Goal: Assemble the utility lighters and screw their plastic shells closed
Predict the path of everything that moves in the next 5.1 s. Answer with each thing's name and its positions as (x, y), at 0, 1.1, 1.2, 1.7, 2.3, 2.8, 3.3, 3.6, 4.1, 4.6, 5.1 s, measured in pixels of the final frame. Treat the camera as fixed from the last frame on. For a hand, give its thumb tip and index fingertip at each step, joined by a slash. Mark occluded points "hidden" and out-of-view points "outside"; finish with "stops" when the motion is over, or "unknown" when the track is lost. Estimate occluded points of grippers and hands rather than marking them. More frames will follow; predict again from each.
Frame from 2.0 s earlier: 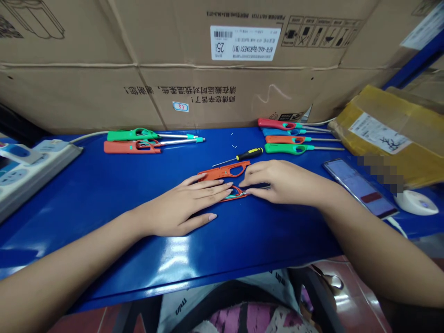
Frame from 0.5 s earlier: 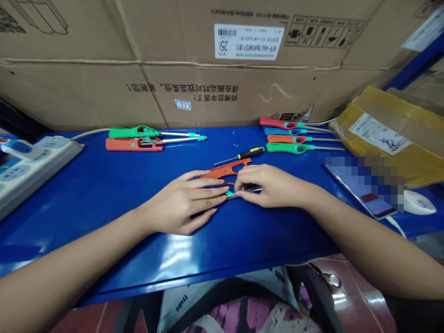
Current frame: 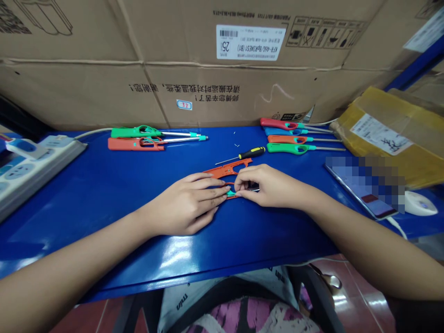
orange utility lighter body: (231, 194) (222, 189) (221, 190) (226, 190) (226, 191) (222, 190) stops
orange plastic shell half: (225, 169) (225, 169) (225, 169) (225, 169) (225, 169) (225, 169) (225, 169) (226, 170) (225, 171) (221, 176) (220, 187)
left hand: (216, 209)/(233, 203) (208, 188)/(215, 188) (209, 189)/(216, 188) (214, 203)/(227, 195) (217, 202)/(228, 195) (200, 185)/(214, 179) (200, 187)/(210, 187) (201, 177)/(208, 175) (202, 172)/(199, 168) (211, 184)/(215, 174) (211, 196)/(216, 185)
right hand: (241, 192)/(238, 195) (239, 193)/(237, 197) (239, 192)/(237, 195) (237, 192)/(235, 195) (249, 192)/(246, 194) (250, 192)/(243, 190) (248, 193)/(244, 192) (247, 178)/(246, 181) (243, 175)/(245, 171) (240, 185)/(237, 172) (239, 195)/(232, 184)

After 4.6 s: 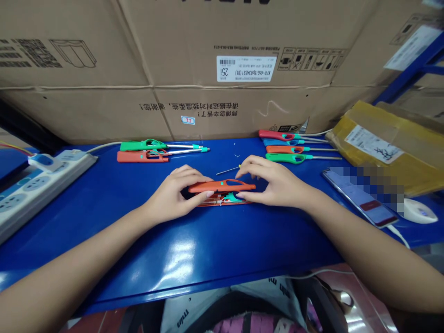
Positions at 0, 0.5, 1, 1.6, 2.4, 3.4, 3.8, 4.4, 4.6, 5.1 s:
orange utility lighter body: (222, 201) (221, 202) (222, 203) (223, 205) (222, 197) (222, 191) (219, 187) (219, 192) (218, 195) (219, 196)
orange plastic shell half: (222, 186) (221, 196) (222, 198) (223, 201) (222, 193) (222, 189) (219, 185) (219, 189) (218, 193) (219, 194)
left hand: (213, 194)/(216, 184) (212, 205)/(217, 195) (211, 207)/(217, 196) (212, 211)/(215, 200) (209, 204)/(218, 193) (209, 197)/(216, 192) (210, 185)/(216, 185) (216, 199)/(224, 189) (218, 204)/(228, 194) (220, 204)/(230, 195)
right hand: (240, 194)/(237, 182) (239, 204)/(232, 193) (239, 205)/(231, 193) (240, 208)/(230, 193) (242, 198)/(234, 188) (247, 192)/(250, 190) (241, 196)/(234, 180) (234, 195)/(226, 185) (233, 195)/(228, 194) (231, 199)/(227, 197)

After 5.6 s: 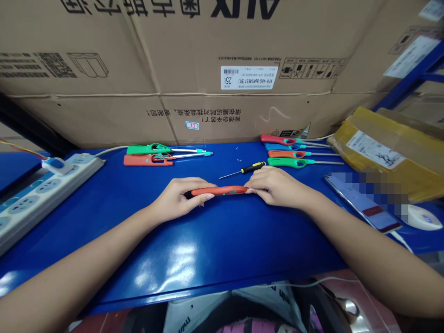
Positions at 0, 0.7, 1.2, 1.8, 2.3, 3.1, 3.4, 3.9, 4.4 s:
orange utility lighter body: (222, 191) (222, 191) (224, 192) (230, 196) (228, 193) (234, 201) (232, 199) (232, 199) (238, 202)
black and yellow screwdriver: (248, 169) (248, 169) (248, 169) (248, 169) (248, 169) (250, 172) (259, 167) (262, 163) (247, 173)
tiny silver screw: hidden hidden hidden hidden hidden (236, 148) (236, 148) (237, 149) (202, 186)
left hand: (213, 197)/(218, 191) (214, 196)/(220, 186) (216, 189)/(219, 192) (223, 202)/(222, 189) (225, 207)/(227, 183) (222, 203)/(224, 196) (220, 203)/(218, 197) (221, 206)/(221, 194) (222, 195)/(215, 177)
right hand: (247, 190)/(243, 193) (242, 196)/(238, 189) (238, 193)/(235, 191) (234, 214)/(231, 190) (234, 197)/(240, 202) (255, 174)/(253, 173) (264, 171)/(266, 173) (263, 167)/(265, 167) (245, 172)/(250, 168)

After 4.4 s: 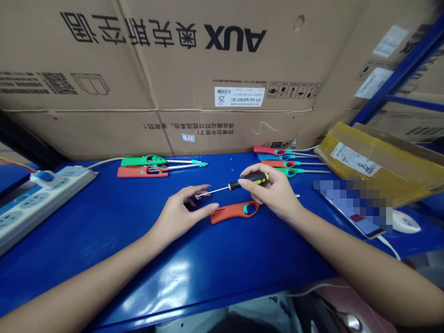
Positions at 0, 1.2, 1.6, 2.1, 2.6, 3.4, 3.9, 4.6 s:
black and yellow screwdriver: (241, 183) (245, 181) (245, 183) (250, 185) (250, 183) (249, 187) (246, 189) (232, 185)
tiny silver screw: (198, 197) (211, 201) (210, 205) (211, 205) (211, 205) (211, 209) (214, 209) (215, 217)
left hand: (218, 206)/(211, 188) (213, 203)/(214, 205) (210, 208)/(212, 209) (210, 205)/(213, 208) (211, 207)/(214, 209) (210, 210)/(214, 214) (214, 212)/(216, 214) (225, 228)/(225, 214)
right hand: (238, 182)/(243, 178) (243, 171)/(248, 172) (242, 180)/(252, 173) (249, 178)/(257, 176) (249, 177)/(257, 174) (246, 184)/(254, 179) (245, 194)/(250, 172) (223, 175)/(232, 173)

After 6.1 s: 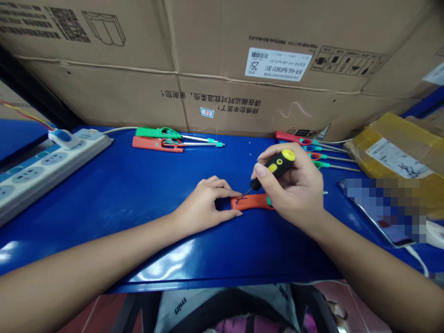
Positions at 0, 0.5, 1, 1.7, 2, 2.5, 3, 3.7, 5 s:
black and yellow screwdriver: (268, 172) (267, 171) (258, 173) (256, 169) (253, 169) (259, 173) (256, 173) (256, 171) (255, 167)
right hand: (255, 168)/(262, 162) (250, 170)/(259, 144) (244, 187)/(243, 154) (244, 176)/(242, 147) (253, 171)/(240, 145) (252, 176)/(245, 159) (260, 176)/(235, 145) (258, 170)/(242, 151) (254, 174)/(240, 141)

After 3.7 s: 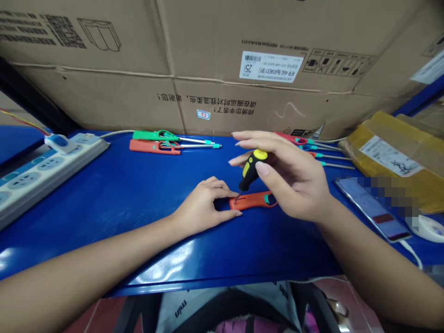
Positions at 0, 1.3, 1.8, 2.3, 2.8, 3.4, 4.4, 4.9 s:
right hand: (252, 170)/(237, 151) (249, 173)/(234, 142) (249, 178)/(230, 141) (248, 174)/(237, 151) (250, 164)/(243, 159) (245, 176)/(233, 155) (245, 178)/(236, 158) (243, 179)/(226, 160)

